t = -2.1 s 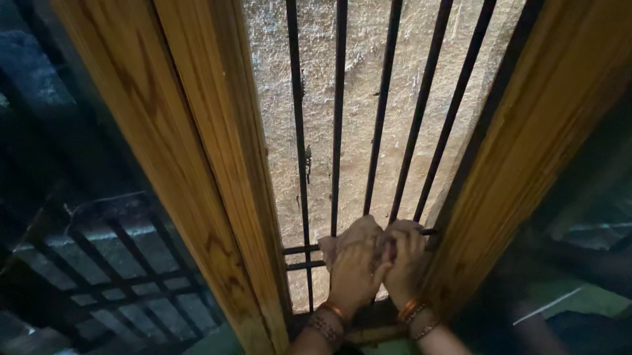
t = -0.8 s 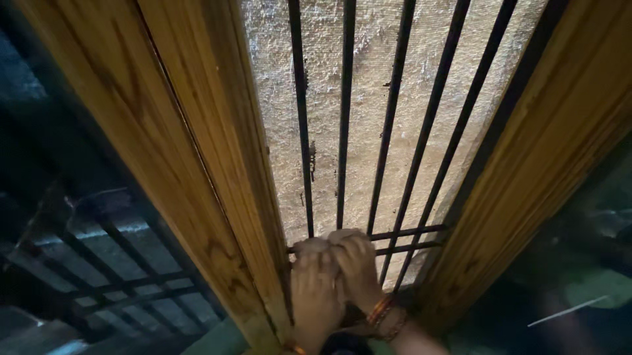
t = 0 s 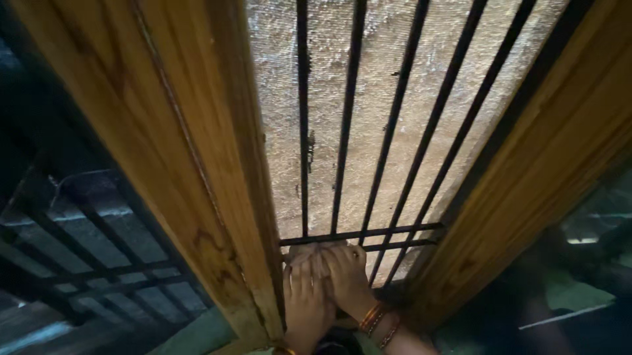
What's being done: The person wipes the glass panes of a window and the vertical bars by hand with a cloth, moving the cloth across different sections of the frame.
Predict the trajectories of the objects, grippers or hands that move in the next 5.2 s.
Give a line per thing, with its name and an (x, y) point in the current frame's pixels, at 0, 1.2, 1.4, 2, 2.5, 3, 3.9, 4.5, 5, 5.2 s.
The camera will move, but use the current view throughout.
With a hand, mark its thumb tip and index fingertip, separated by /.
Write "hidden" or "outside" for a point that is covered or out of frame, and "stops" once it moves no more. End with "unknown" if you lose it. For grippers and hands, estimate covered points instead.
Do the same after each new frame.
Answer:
pinkish-brown cleaning cloth: (318, 252) (346, 310) (338, 300) (388, 267) (392, 236) (389, 231) outside outside (380, 32) (371, 70)
left hand: (325, 288)/(316, 259) (343, 293)/(328, 272) (326, 279)/(317, 269) (317, 265)/(313, 247) (336, 281)/(327, 273) (297, 232)/(296, 216) (306, 34)/outside outside (336, 48)/outside (327, 84)/(307, 28)
right hand: (320, 271)/(320, 249) (356, 274)/(357, 256) (358, 300)/(358, 281) (361, 288)/(363, 271) (409, 229)/(443, 206) (447, 211)/(499, 181) outside outside (338, 23)/outside (346, 80)/(363, 26)

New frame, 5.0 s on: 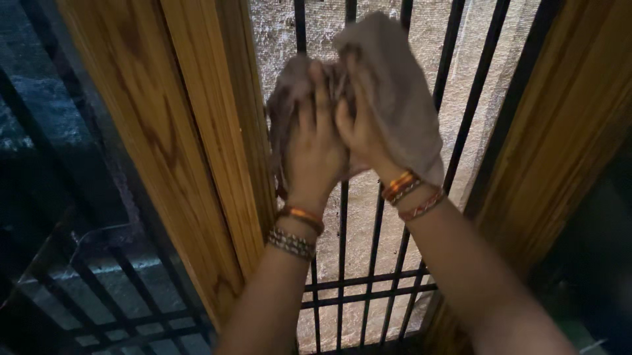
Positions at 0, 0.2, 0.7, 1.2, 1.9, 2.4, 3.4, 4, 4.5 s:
pinkish-brown cleaning cloth: (370, 104) (367, 130) (368, 53) (386, 18) outside (403, 2) (377, 308) (379, 295) (375, 296)
left hand: (339, 116)/(314, 71) (334, 142)/(317, 105) (343, 67)/(314, 14) (352, 43)/outside outside (405, 26)/outside (359, 325)/(362, 293) (364, 290)/(362, 284) (349, 325)/(356, 293)
right hand: (339, 100)/(350, 60) (348, 139)/(357, 101) (336, 60)/(348, 20) (359, 32)/outside outside outside (391, 308)/(393, 283) (382, 291)/(384, 277) (387, 297)/(386, 283)

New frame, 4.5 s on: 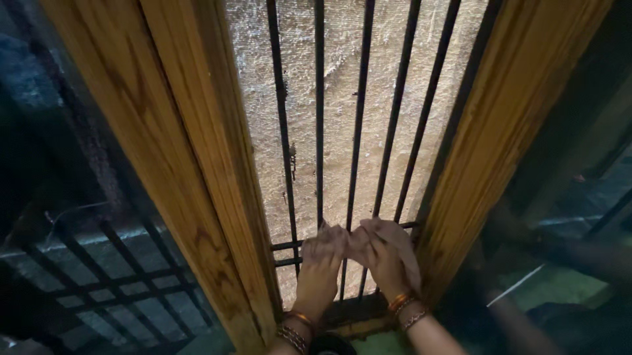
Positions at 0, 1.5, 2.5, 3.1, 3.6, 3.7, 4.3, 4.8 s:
pinkish-brown cleaning cloth: (355, 245) (333, 253) (334, 268) (332, 268) (333, 267) (334, 270) (326, 247) (330, 207)
left hand: (330, 271)/(337, 242) (323, 284)/(310, 260) (327, 301)/(316, 274) (326, 298)/(317, 272) (327, 290)/(321, 263) (327, 290)/(320, 264) (322, 278)/(309, 256) (320, 247)/(306, 213)
right hand: (366, 245)/(366, 232) (336, 260)/(344, 242) (345, 278)/(344, 269) (338, 281)/(340, 270) (340, 275)/(342, 257) (345, 282)/(342, 266) (325, 261)/(330, 255) (311, 213)/(318, 214)

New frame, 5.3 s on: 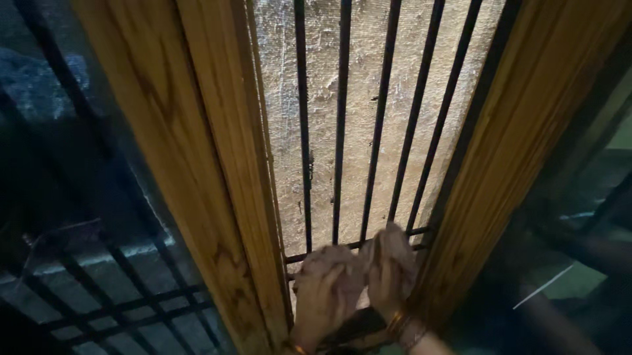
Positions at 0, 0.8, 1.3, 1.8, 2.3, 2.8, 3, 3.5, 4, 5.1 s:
pinkish-brown cleaning cloth: (355, 264) (361, 224) (361, 251) (360, 253) (364, 250) (354, 272) (359, 268) (345, 207) (341, 218) (371, 218)
left hand: (338, 286)/(339, 263) (363, 276)/(353, 235) (348, 276)/(334, 257) (347, 280)/(336, 254) (342, 279)/(334, 263) (340, 289)/(315, 265) (321, 294)/(292, 269) (318, 206)/(302, 190) (310, 216)/(296, 188) (342, 224)/(331, 202)
right hand: (373, 263)/(381, 240) (366, 218)/(370, 212) (369, 266)/(379, 235) (371, 263)/(385, 248) (391, 232)/(419, 210) (377, 285)/(398, 261) (421, 280)/(445, 248) (367, 183)/(386, 173) (364, 209)/(381, 201) (396, 199)/(414, 183)

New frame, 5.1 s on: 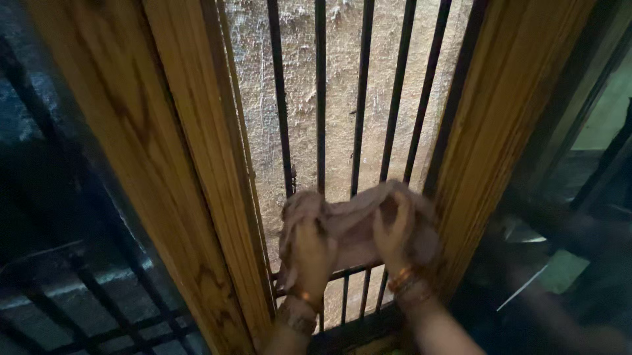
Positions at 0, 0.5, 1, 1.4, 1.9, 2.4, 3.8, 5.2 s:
pinkish-brown cleaning cloth: (354, 227) (348, 255) (349, 255) (343, 272) (333, 280) (336, 282) (335, 278) (333, 285)
left hand: (326, 235)/(314, 213) (324, 258)/(326, 245) (328, 271)/(332, 263) (330, 270)/(334, 262) (320, 304)/(316, 289) (315, 300)/(319, 280) (308, 305)/(310, 292) (318, 317)/(309, 305)
right hand: (376, 207)/(392, 191) (376, 243)/(380, 234) (370, 251)/(372, 235) (358, 284)/(363, 279) (347, 275)/(350, 263) (349, 278)/(344, 267) (355, 280)/(356, 265) (355, 282)/(355, 263)

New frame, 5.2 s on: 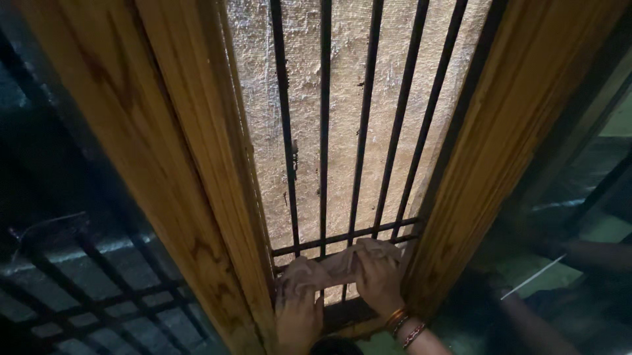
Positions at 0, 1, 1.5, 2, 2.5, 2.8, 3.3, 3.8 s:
pinkish-brown cleaning cloth: (337, 267) (338, 268) (339, 258) (338, 262) (340, 262) (339, 259) (349, 276) (331, 230)
left hand: (321, 298)/(312, 286) (325, 297)/(311, 278) (302, 276)/(304, 260) (297, 274)/(299, 256) (301, 278)/(303, 262) (301, 276)/(302, 257) (308, 301)/(308, 282) (321, 237)/(325, 226)
right hand: (359, 266)/(360, 247) (360, 281)/(364, 257) (368, 254)/(369, 235) (369, 254)/(367, 246) (370, 258)/(369, 242) (368, 252)/(366, 238) (378, 258)/(381, 254) (351, 227)/(354, 210)

